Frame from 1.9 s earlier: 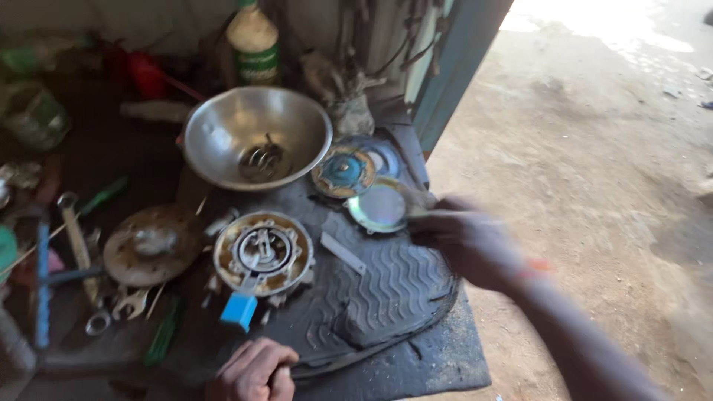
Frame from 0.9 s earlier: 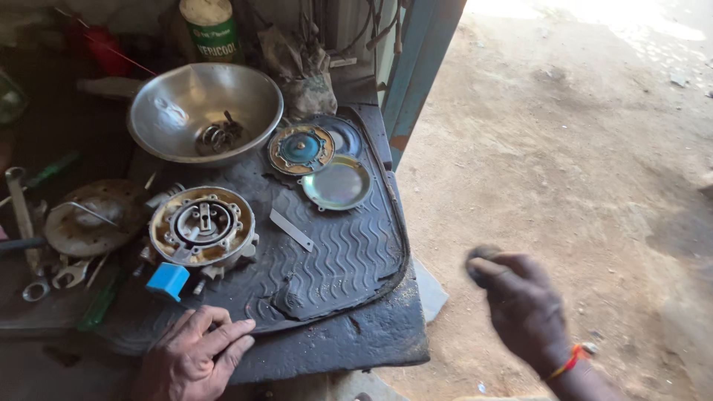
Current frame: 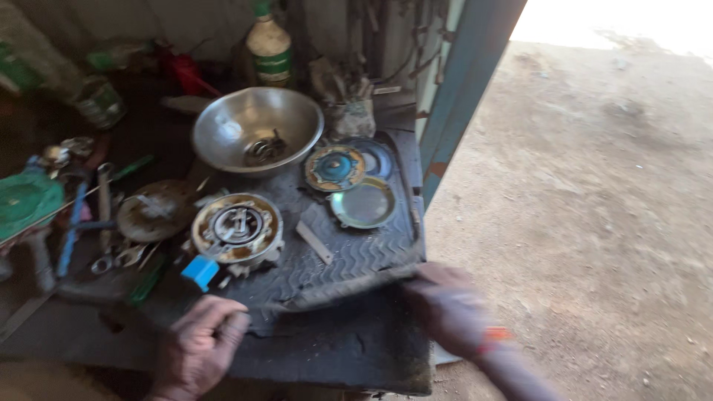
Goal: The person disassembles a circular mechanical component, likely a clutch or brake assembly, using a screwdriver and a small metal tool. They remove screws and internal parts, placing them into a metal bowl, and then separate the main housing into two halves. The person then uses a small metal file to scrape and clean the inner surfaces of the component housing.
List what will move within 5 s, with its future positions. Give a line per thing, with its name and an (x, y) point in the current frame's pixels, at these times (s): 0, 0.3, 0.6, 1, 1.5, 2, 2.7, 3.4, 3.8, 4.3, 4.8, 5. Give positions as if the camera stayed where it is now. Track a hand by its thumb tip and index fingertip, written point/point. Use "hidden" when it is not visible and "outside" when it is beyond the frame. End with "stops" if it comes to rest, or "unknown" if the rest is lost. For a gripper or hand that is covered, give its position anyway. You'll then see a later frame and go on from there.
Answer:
round metal housing with blue connector: (236, 228) (236, 228) (236, 228) (236, 228) (236, 228) (236, 228) (236, 228) (236, 228) (236, 228) (236, 228) (247, 236) (257, 229)
small flat metal scraper blade: (314, 242) (314, 242) (314, 242) (314, 242) (314, 242) (317, 242) (239, 150) hidden hidden hidden (358, 268) (366, 269)
dark cleaning rag: (403, 292) (455, 238) (376, 215) (421, 254) (390, 221) (364, 222) (330, 237) (478, 299) (367, 287) (373, 129) stops
blue diaphragm disc with brown rim: (334, 167) (334, 167) (334, 167) (334, 167) (340, 146) (335, 152) stops
black rubber mat with wavy tread: (317, 254) (308, 266) stops
left hand: (245, 316)/(239, 308) (265, 339)/(246, 317) (285, 272)/(287, 260) (340, 233)/(341, 208) (340, 190)/(334, 187) (302, 222)/(317, 220) (219, 150)/(218, 152) (149, 323)/(147, 319) (261, 319)/(257, 320) (192, 265)/(188, 251) (226, 273)/(191, 225) (242, 265)/(214, 213)
right hand: (421, 299)/(403, 287) (458, 252)/(445, 227) (374, 223)/(356, 202) (406, 246)/(396, 235) (371, 214)/(359, 204) (356, 229)/(342, 218) (316, 251)/(305, 239) (453, 294)/(464, 289) (368, 258)/(349, 249) (243, 255)/(231, 216) (360, 270)/(357, 275) (371, 273)/(369, 276)

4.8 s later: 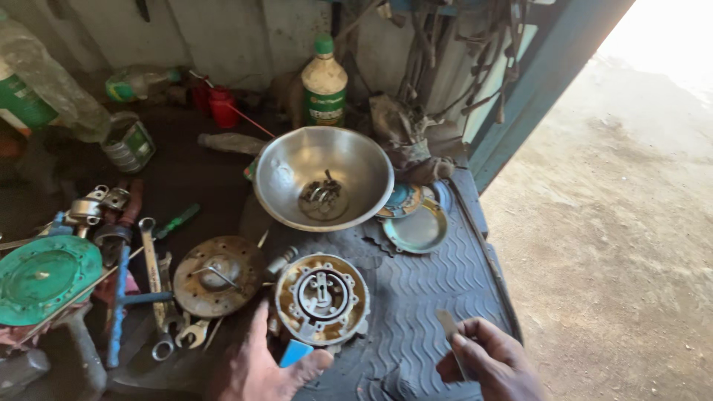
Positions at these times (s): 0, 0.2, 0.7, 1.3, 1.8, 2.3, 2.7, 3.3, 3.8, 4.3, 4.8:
round metal housing with blue connector: (322, 299) (344, 294) (489, 310) (478, 316) (478, 314) (483, 311) (483, 307) (480, 314) (481, 309) (433, 325) (421, 322)
small flat metal scraper blade: (449, 330) (455, 331) (503, 310) (465, 285) (473, 295) (465, 310) hidden hidden hidden (447, 304) (446, 298)
left hand: (319, 353)/(260, 290) (342, 346)/(295, 280) (458, 349)/(468, 271) (438, 357)/(454, 275) (438, 354)/(459, 275) (442, 349)/(463, 275) (443, 350)/(461, 274) (448, 359)/(462, 277) (448, 357)/(458, 270) (466, 259)/(439, 249) (460, 252)/(435, 242)
right hand: (458, 336)/(451, 339) (472, 340)/(465, 341) (525, 304)/(512, 310) (495, 294)/(492, 301) (503, 307)/(494, 313) (501, 307)/(490, 314) (493, 315)/(491, 318) (479, 337)/(482, 334) (480, 342)/(485, 344) (488, 324)/(494, 326) (463, 307)/(468, 300)

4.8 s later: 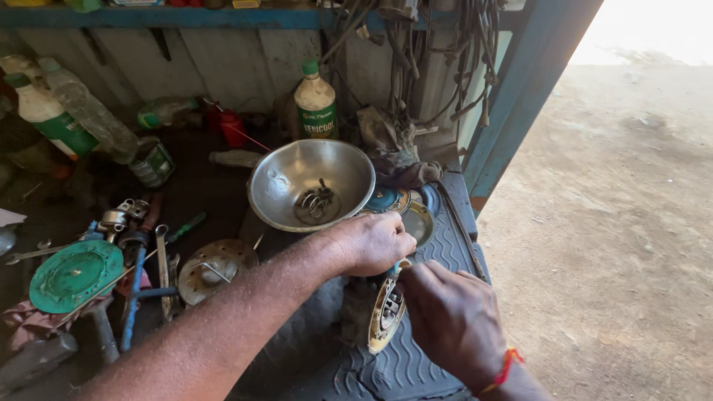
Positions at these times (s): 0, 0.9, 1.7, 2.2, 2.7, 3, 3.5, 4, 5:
round metal housing with blue connector: (379, 307) (385, 297) (396, 286) stops
small flat metal scraper blade: (409, 287) (406, 277) (421, 266) (426, 257) (440, 252) (443, 260) (434, 254) (431, 256) (380, 322)
left hand: (410, 240)/(397, 234) (420, 233)/(410, 237) (428, 226)/(428, 227) (426, 228)/(429, 229) (424, 229)/(425, 230) (427, 221)/(426, 223) (428, 223)/(428, 225) (423, 230)/(426, 230) (428, 231)/(428, 234)
right hand: (402, 288)/(408, 282) (429, 299)/(417, 279) (448, 283)/(436, 261) (452, 278)/(441, 255) (456, 267)/(450, 256) (453, 264)/(445, 264) (446, 260)/(436, 263) (441, 262)/(432, 267) (406, 326)/(407, 322)

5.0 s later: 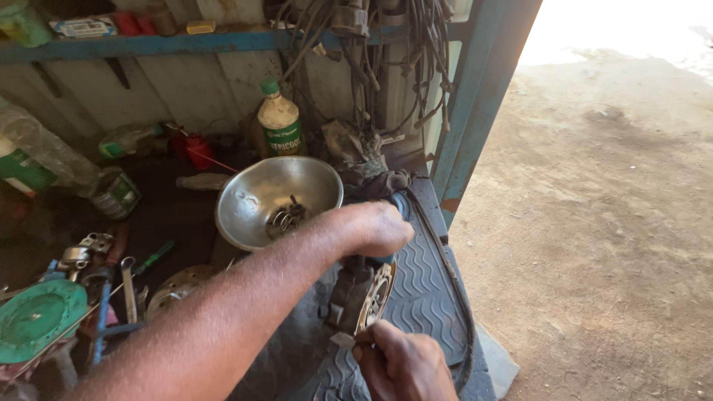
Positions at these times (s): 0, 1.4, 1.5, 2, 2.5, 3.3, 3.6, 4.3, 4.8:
round metal housing with blue connector: (365, 295) (377, 282) (376, 280) (380, 270) (378, 270) (381, 266) (378, 274) (385, 255) (391, 270)
small flat metal scraper blade: (344, 340) hidden hidden (387, 295) (383, 296) hidden hidden (454, 337) (455, 326)
left hand: (392, 242)/(394, 245) (410, 220)/(410, 222) (412, 220)/(411, 222) (419, 215)/(417, 215) (423, 214)/(419, 211) (429, 207)/(420, 203) (439, 210)/(424, 207) (418, 213)/(416, 213) (427, 224)/(425, 232)
right hand: (371, 341)/(371, 337) (388, 322)/(388, 319) (392, 318)/(393, 319) (392, 311)/(396, 309) (396, 314)/(396, 312) (391, 321)/(391, 319) (395, 320)/(396, 320) (475, 357)/(450, 320) (449, 337)/(440, 334)

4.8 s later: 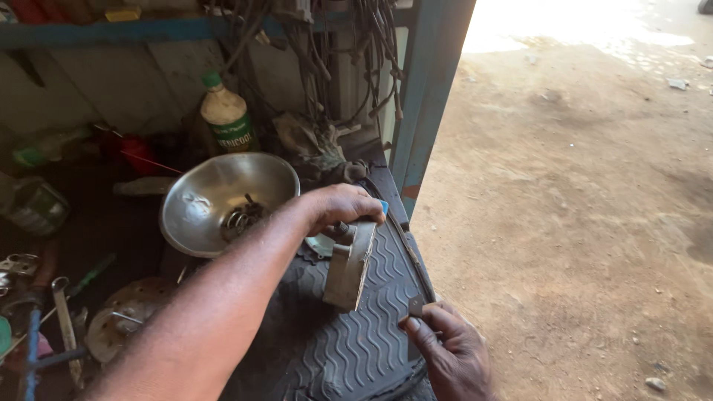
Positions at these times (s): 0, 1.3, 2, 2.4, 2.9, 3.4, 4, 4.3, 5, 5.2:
round metal housing with blue connector: (350, 263) (354, 256) (351, 255) (352, 255) (349, 255) (351, 256) (352, 251) (350, 260) (354, 245) (334, 266)
small flat metal scraper blade: (417, 310) (382, 250) (375, 223) (367, 236) (376, 226) hidden hidden hidden hidden hidden
left hand: (381, 213)/(381, 221) (381, 212)/(379, 218) (380, 208)/(381, 214) (382, 207)/(380, 214) (380, 212)/(379, 218) (385, 213)/(382, 219) (383, 214)/(379, 218) (384, 214)/(381, 219) (378, 213)/(377, 221) (352, 214)/(357, 210)
right hand: (412, 322)/(403, 320) (395, 263)/(388, 257) (381, 233)/(375, 237) (380, 238)/(380, 240) (388, 235)/(387, 237) (382, 247)/(385, 246) (397, 243)/(392, 242) (389, 250)/(385, 243) (394, 275)/(386, 268) (420, 307)/(412, 294)

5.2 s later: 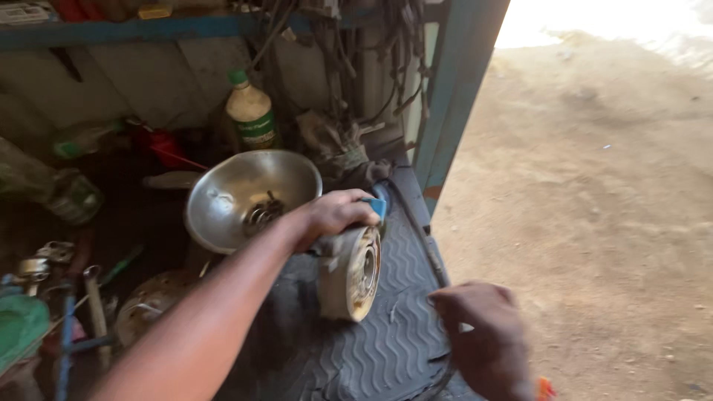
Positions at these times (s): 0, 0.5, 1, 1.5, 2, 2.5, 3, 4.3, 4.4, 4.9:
round metal housing with blue connector: (350, 271) (307, 330) (306, 330) (302, 333) (290, 335) (277, 330) (294, 334) (304, 330) (297, 323) (310, 322)
small flat metal scraper blade: hidden (388, 309) (389, 299) (335, 289) hidden hidden hidden (323, 281) hidden hidden
left hand: (370, 219)/(375, 215) (271, 297)/(263, 281) (269, 338)/(248, 310) (286, 399)/(219, 307) (285, 395)/(221, 307) (279, 393)/(217, 305) (281, 392)/(222, 302) (263, 356)/(255, 310) (262, 354)/(254, 308) (270, 360)/(263, 309)
right hand: (437, 318)/(429, 305) (399, 326)/(400, 322) (396, 314)/(398, 306) (346, 304)/(346, 297) (293, 308)/(289, 306) (270, 356)/(250, 339) (323, 343)/(310, 340) (327, 292)/(329, 284) (309, 304)/(306, 293) (317, 313)/(314, 300)

